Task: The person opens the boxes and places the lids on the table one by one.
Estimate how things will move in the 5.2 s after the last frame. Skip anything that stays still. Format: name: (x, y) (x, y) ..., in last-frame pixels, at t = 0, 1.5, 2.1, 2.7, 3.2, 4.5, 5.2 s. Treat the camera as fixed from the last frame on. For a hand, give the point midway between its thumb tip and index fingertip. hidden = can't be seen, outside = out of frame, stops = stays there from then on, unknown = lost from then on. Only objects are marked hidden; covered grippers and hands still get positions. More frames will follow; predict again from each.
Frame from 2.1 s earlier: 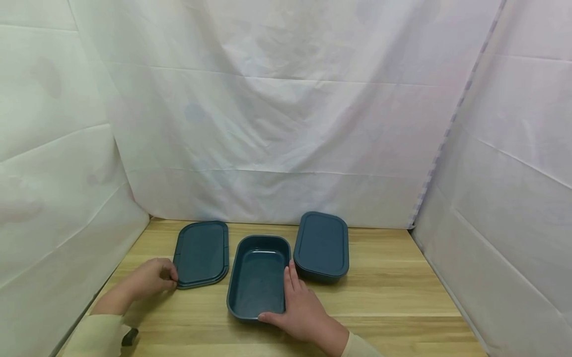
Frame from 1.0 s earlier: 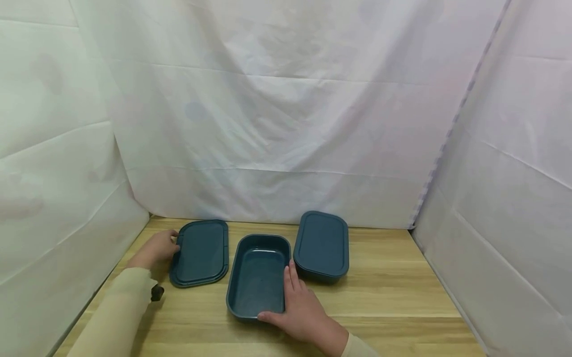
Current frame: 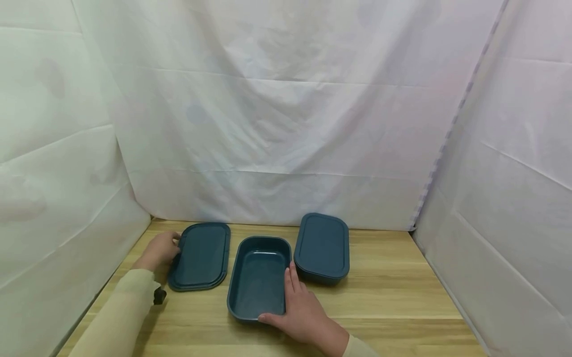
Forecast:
left hand: (174, 245) (173, 239) (173, 240) (170, 243) (170, 241) (241, 243) (241, 246)

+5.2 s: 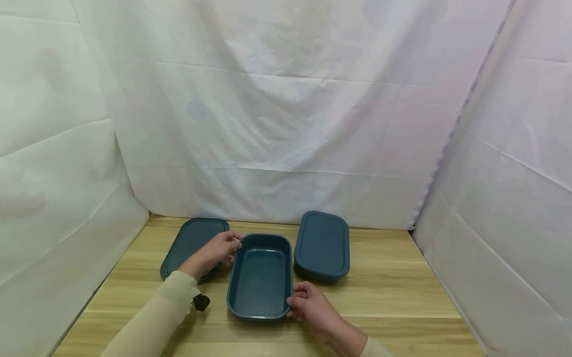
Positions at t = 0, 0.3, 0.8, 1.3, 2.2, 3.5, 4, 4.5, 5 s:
open teal plastic box: (261, 277) (261, 277) (260, 277) (261, 276) (257, 263) (252, 252) (249, 250) (246, 246) (246, 243)
left hand: (241, 244) (241, 244) (242, 244) (242, 243) (238, 232) (230, 225) (227, 225) stops
right hand: (289, 298) (289, 299) (289, 299) (289, 296) (285, 282) (279, 266) (276, 262) (272, 257) (272, 254)

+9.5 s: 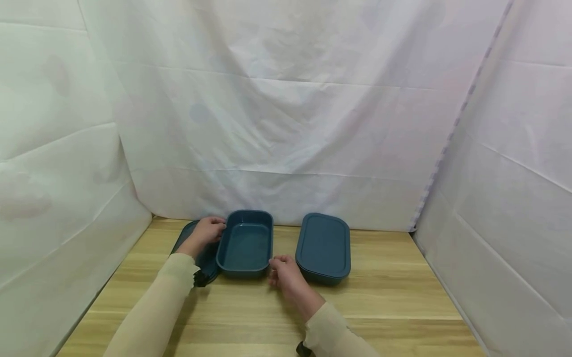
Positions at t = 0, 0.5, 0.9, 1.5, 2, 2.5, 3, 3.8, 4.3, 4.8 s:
left hand: (224, 225) (233, 219) (260, 234) (290, 263) (297, 263) (301, 255) (303, 247) stops
right hand: (272, 261) (284, 279) (315, 269) (340, 264) (353, 257) (360, 245) (352, 225) (342, 224) stops

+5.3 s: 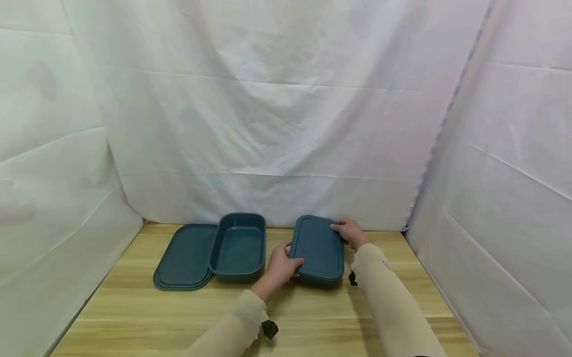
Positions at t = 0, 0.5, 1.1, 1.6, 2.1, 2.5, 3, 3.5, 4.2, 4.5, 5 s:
teal plastic box with lid: (317, 250) (318, 250) (318, 252) (318, 255) (315, 257) (312, 261) (308, 266) (305, 269) (300, 274) (299, 276) (299, 278)
left hand: (299, 252) (299, 251) (297, 255) (294, 260) (289, 264) (287, 270) (282, 274) (278, 276) (273, 283) (271, 286) (270, 288)
right hand: (335, 225) (335, 225) (335, 225) (335, 227) (331, 229) (327, 233) (324, 237) (321, 239) (317, 241) (315, 244) (314, 246)

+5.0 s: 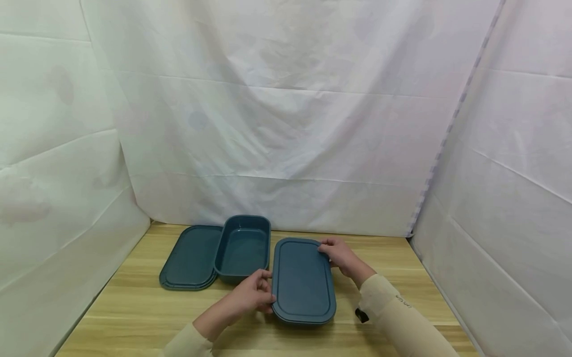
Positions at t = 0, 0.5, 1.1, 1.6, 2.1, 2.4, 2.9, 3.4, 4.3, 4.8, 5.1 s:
left hand: (274, 290) (272, 293) (272, 293) (271, 293) (280, 288) (289, 289) stops

